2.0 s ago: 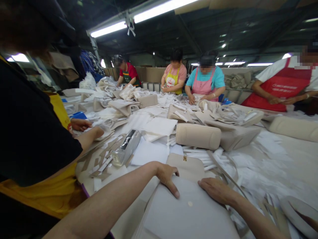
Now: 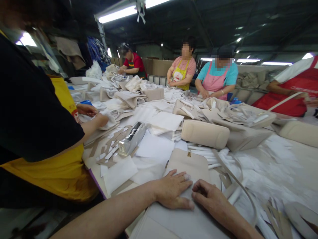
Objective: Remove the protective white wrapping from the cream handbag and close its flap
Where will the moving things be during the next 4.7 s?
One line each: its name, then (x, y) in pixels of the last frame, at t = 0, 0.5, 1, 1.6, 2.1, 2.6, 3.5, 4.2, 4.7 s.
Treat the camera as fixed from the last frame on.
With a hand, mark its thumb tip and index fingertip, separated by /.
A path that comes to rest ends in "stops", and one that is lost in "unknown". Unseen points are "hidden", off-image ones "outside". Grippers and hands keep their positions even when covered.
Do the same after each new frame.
white foam stick: hidden hidden hidden hidden hidden hidden (204, 150) (193, 175) (193, 175)
right hand: (195, 194)/(195, 194) (196, 198)/(193, 196) (193, 197)/(193, 197) (199, 203)/(196, 212) (201, 205)/(197, 214) (205, 190)/(197, 191) (203, 149)/(201, 150) (200, 160)/(195, 158) (202, 166)/(198, 161)

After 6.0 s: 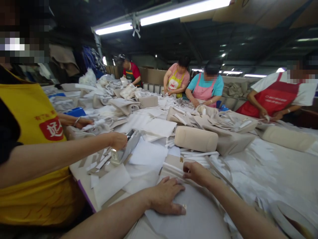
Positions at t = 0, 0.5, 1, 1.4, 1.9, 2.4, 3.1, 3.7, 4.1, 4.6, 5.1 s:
cream handbag: (183, 208) (183, 208) (181, 209) (181, 218) (184, 223) (186, 226) stops
white wrapping sheet: (183, 214) (185, 214) (183, 215) (185, 218) (186, 229) (190, 238) outside outside outside outside outside
left hand: (187, 218)/(187, 189) (187, 220)/(186, 189) (188, 218)/(186, 189) (188, 216)/(186, 189) (189, 216)/(197, 194) (183, 223)/(184, 222) (179, 232)/(188, 218) outside/(183, 228) outside/(181, 237) outside outside
right hand: (187, 177)/(185, 173) (192, 167)/(188, 165) (182, 157)/(183, 153) (185, 164)/(185, 155) (193, 201)/(189, 198) (193, 200)/(190, 201) (192, 201)/(189, 203) (191, 212)/(186, 211) (199, 223)/(184, 215) (196, 220)/(183, 218) (195, 221)/(183, 220)

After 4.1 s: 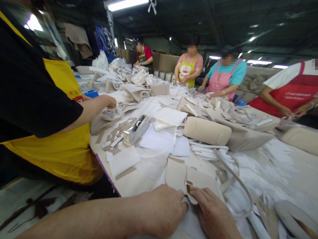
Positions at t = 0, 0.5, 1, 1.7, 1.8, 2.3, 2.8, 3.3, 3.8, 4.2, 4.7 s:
cream handbag: (190, 204) (190, 205) (189, 203) (187, 233) (187, 235) (188, 238) (189, 237) outside outside outside outside
white wrapping sheet: (191, 222) (190, 224) (188, 223) (193, 221) (193, 222) (192, 227) (191, 224) (193, 224) (198, 226) stops
left hand: (179, 218)/(185, 210) (179, 218)/(181, 213) (177, 218)/(180, 214) (178, 218)/(183, 214) (178, 219)/(184, 214) (178, 223)/(184, 217) (178, 223)/(183, 218) (180, 221)/(185, 215) (179, 222)/(189, 215) (179, 220)/(188, 212) (179, 220)/(190, 209)
right hand: (202, 203)/(189, 194) (200, 200)/(188, 197) (198, 201)/(187, 198) (192, 191)/(189, 195) (192, 191)/(189, 196) (193, 197)/(192, 198) (194, 199)/(191, 201) (193, 192)/(191, 194) (196, 189)/(194, 192) stops

